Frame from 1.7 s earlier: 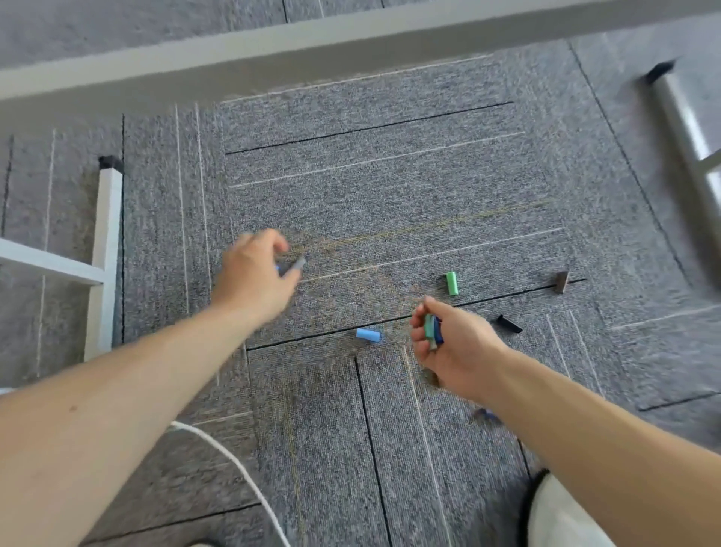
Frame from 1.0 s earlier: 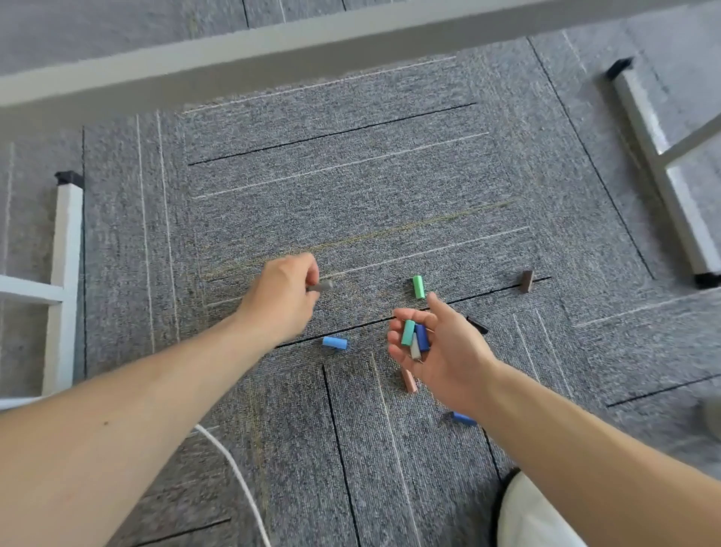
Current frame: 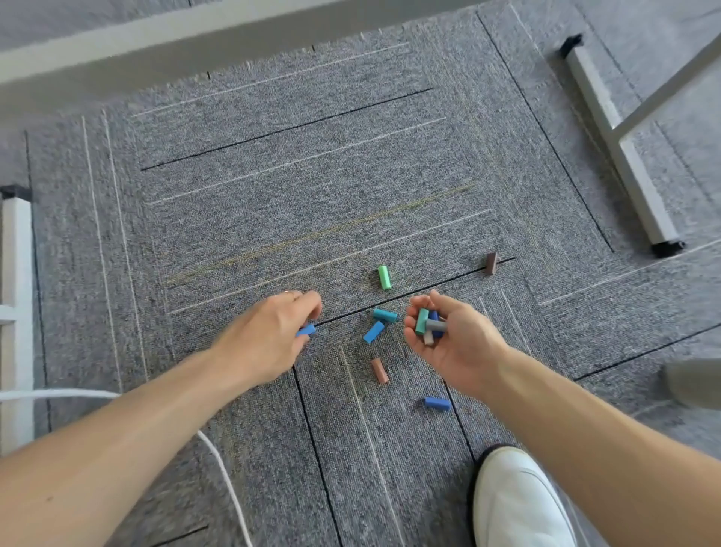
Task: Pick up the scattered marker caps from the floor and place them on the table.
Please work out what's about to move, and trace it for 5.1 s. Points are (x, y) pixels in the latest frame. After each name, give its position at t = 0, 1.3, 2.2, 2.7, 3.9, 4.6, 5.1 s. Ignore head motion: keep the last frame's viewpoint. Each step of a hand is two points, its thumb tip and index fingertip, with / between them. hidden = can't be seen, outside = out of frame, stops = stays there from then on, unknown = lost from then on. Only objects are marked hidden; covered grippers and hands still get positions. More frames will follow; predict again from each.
bunch of marker caps: (429, 326) (476, 342) (502, 340) (523, 338) (575, 325) (557, 312) (494, 320)
gray marker cap: (435, 326) (484, 338) (508, 337) (530, 335) (583, 329) hidden hidden
light blue marker cap: (305, 330) (435, 323) (461, 329) (528, 326) (585, 319) (573, 307) (509, 313)
blue marker cap: (373, 332) (471, 349) (497, 347) (519, 348) (561, 328) (544, 314) (482, 328)
teal marker cap: (385, 315) (395, 305) (515, 349) (539, 349) (585, 341) (567, 327) (504, 335)
black marker cap: (443, 312) (443, 312) (453, 311) (460, 311) (562, 313) (544, 300) (483, 310)
dark brown marker cap: (491, 264) (491, 264) (491, 264) (491, 264) hidden (552, 311) (493, 317)
left hand: (310, 337)/(312, 322) (411, 301)/(414, 287) (462, 322)/(461, 319) (462, 309)/(464, 303) (521, 297)/(539, 279) (460, 257)/(455, 243) (483, 284)/(482, 278)
right hand: (427, 294)/(412, 306) (480, 307)/(466, 319) (503, 304)/(481, 316) (517, 305)/(507, 315) (572, 298)/(558, 296) (561, 281)/(549, 284) (502, 285)/(483, 293)

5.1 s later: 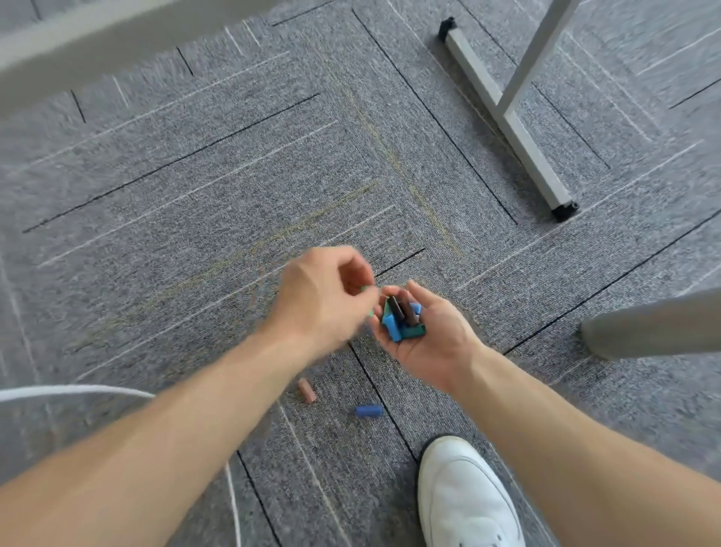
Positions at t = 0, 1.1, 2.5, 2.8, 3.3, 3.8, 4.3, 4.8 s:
bunch of marker caps: (402, 318) (424, 373) hidden hidden hidden hidden hidden hidden
light blue marker cap: (416, 308) (440, 362) hidden hidden hidden hidden hidden hidden
blue marker cap: (392, 328) (411, 380) hidden hidden hidden hidden hidden hidden
black marker cap: (395, 309) (417, 357) hidden hidden hidden hidden hidden hidden
dark brown marker cap: (409, 312) (429, 351) hidden hidden hidden hidden hidden hidden
left hand: (376, 288)/(372, 282) (374, 406)/(372, 401) unknown
right hand: (406, 281)/(384, 294) (425, 330)/(403, 345) unknown

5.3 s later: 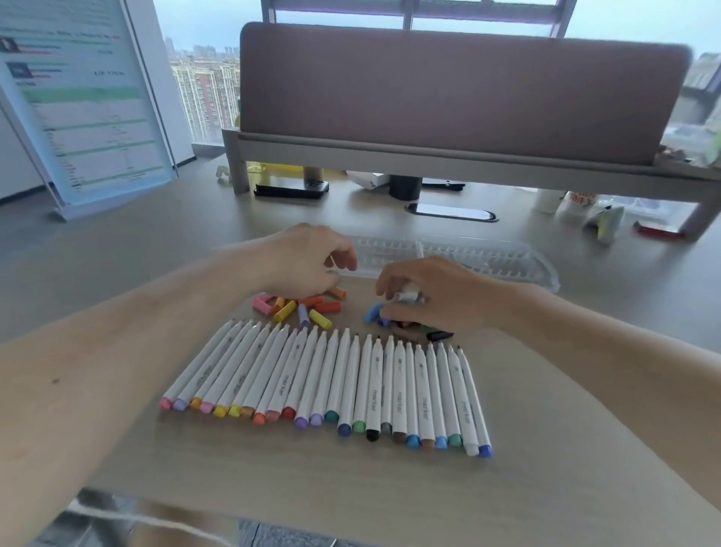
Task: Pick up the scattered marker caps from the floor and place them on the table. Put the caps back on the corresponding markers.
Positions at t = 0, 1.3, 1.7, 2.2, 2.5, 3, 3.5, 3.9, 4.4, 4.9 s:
white marker with coral end: (197, 364) (197, 364) (197, 364) (197, 364) (197, 364) (197, 364) (187, 361) (261, 283) (298, 270) (307, 275)
left hand: (336, 275)/(355, 266) (394, 305)/(395, 278) (419, 323)/(412, 284) (395, 301)/(392, 273) (324, 304)/(324, 276) (216, 320)/(201, 323) (191, 352)/(177, 364) (264, 267)/(267, 284) (259, 261)/(256, 265) (266, 314)/(267, 308)
right hand: (381, 312)/(378, 295) (436, 318)/(428, 290) (431, 329)/(427, 296) (428, 314)/(428, 291) (373, 303)/(372, 281) (293, 332)/(299, 310) (279, 353)/(280, 334) (245, 286)/(256, 289) (284, 277)/(288, 281) (295, 284)/(298, 288)

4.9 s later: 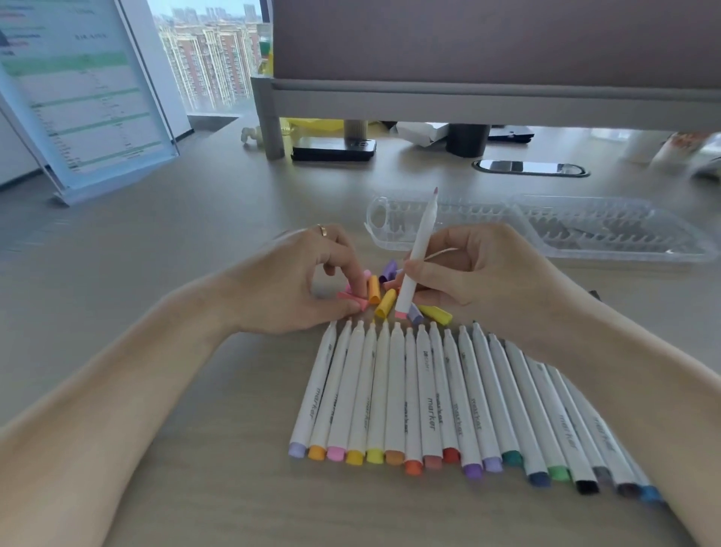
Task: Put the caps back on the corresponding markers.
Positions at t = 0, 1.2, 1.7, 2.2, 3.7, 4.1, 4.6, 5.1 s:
white marker with coral end: (418, 255) (390, 299) (386, 311) (387, 302) (278, 392) stops
coral marker cap: (356, 300) (356, 222) (365, 233) (368, 233) hidden (301, 327) stops
white marker with lavender end: (314, 390) (314, 390) (314, 390) (314, 390) (313, 388) (320, 349) (428, 256) (448, 241)
left hand: (368, 309)/(366, 301) (350, 206)/(359, 195) (362, 213)/(369, 214) (368, 214)/(372, 216) (336, 325)/(289, 339) (350, 292)/(313, 320) (415, 223)/(408, 240) (422, 313)/(426, 304)
right hand: (409, 269)/(407, 273) (382, 302)/(370, 308) (380, 311)/(366, 316) (387, 298)/(365, 304) (428, 236)/(411, 262) (451, 210)/(428, 243) (427, 250)/(410, 253) (449, 235)/(430, 237)

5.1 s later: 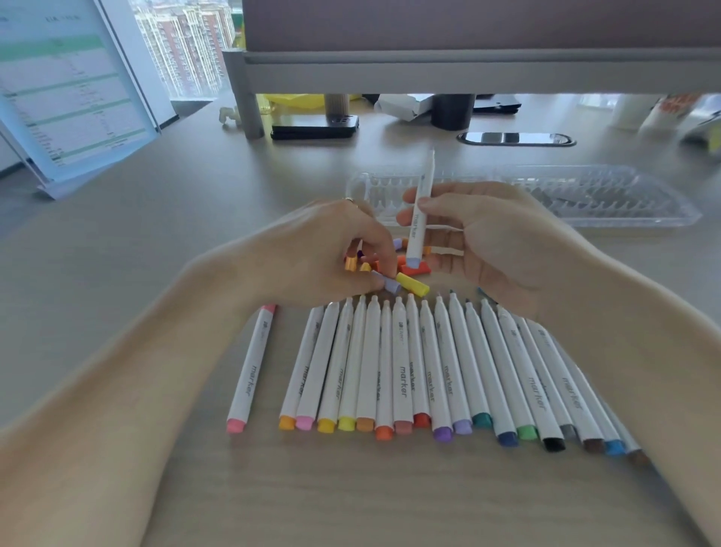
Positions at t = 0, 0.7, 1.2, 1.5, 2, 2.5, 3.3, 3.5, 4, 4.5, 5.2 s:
white marker with lavender end: (421, 211) (416, 223) (399, 244) (397, 249) (403, 255) (326, 305) (265, 335) (267, 353) (269, 361) stops
lavender marker cap: (389, 283) (359, 173) (344, 170) (360, 192) (375, 195) (318, 239) (279, 263) (290, 283) hidden hidden (299, 294)
white marker with orange end: (302, 365) (302, 365) (302, 365) (302, 365) (302, 365) (302, 365) (302, 365) (302, 365) (293, 369) (307, 350) (400, 246)
left hand: (397, 285)/(401, 276) (339, 171)/(349, 180) (323, 159)/(345, 171) (350, 172)/(368, 192) (369, 176)/(378, 182) (324, 213)/(314, 231) (293, 237)/(282, 257) (308, 256)/(297, 270) (328, 301)/(303, 316) (346, 286)/(309, 311) (352, 253)/(353, 232)
right hand: (422, 205)/(404, 207) (410, 205)/(387, 223) (389, 223)/(368, 244) (384, 224)/(367, 250) (383, 213)/(370, 250) (377, 216)/(362, 250) (373, 214)/(359, 251) (381, 199)/(363, 244) (458, 147)/(400, 194) (438, 156)/(392, 210) (387, 236)/(371, 258)

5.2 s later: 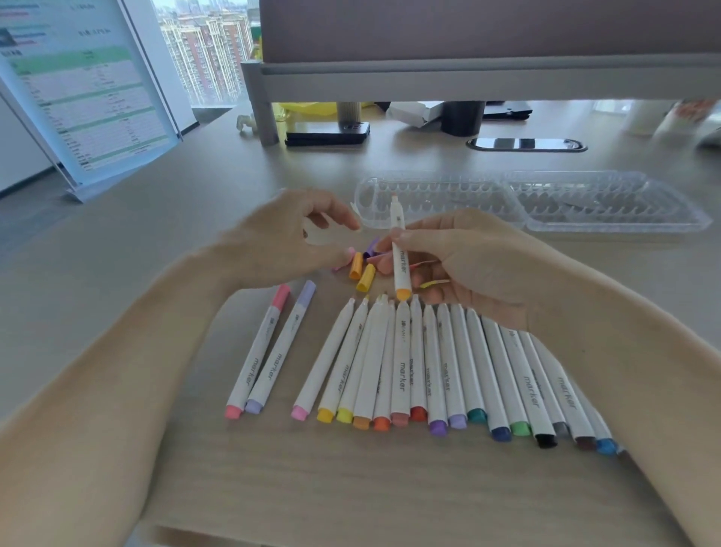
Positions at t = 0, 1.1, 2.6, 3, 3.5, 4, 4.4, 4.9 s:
white marker with orange end: (400, 248) (388, 267) (288, 346) (297, 354) stops
orange marker cap: (357, 265) (357, 208) hidden hidden hidden hidden (318, 293) (318, 293)
white marker with pink end: (324, 359) (324, 359) (324, 359) (325, 361) (318, 358) (317, 346) (381, 257) (390, 266)
pink marker cap: (344, 258) (344, 258) (344, 258) (344, 258) (344, 258) (344, 258) (344, 258) (346, 226)
left hand: (357, 255)/(358, 235) (345, 203)/(358, 190) (347, 276)/(341, 273) (352, 299)/(321, 306) (352, 301)/(309, 307) (365, 282)/(314, 301) (380, 188)/(363, 216) (353, 225)/(345, 230)
right hand: (390, 239)/(375, 259) (373, 252)/(368, 283) (397, 187)/(375, 235) (424, 172)/(388, 222) (412, 179)/(384, 231) (412, 182)/(385, 232) (363, 248)/(352, 272) (380, 245)/(368, 277)

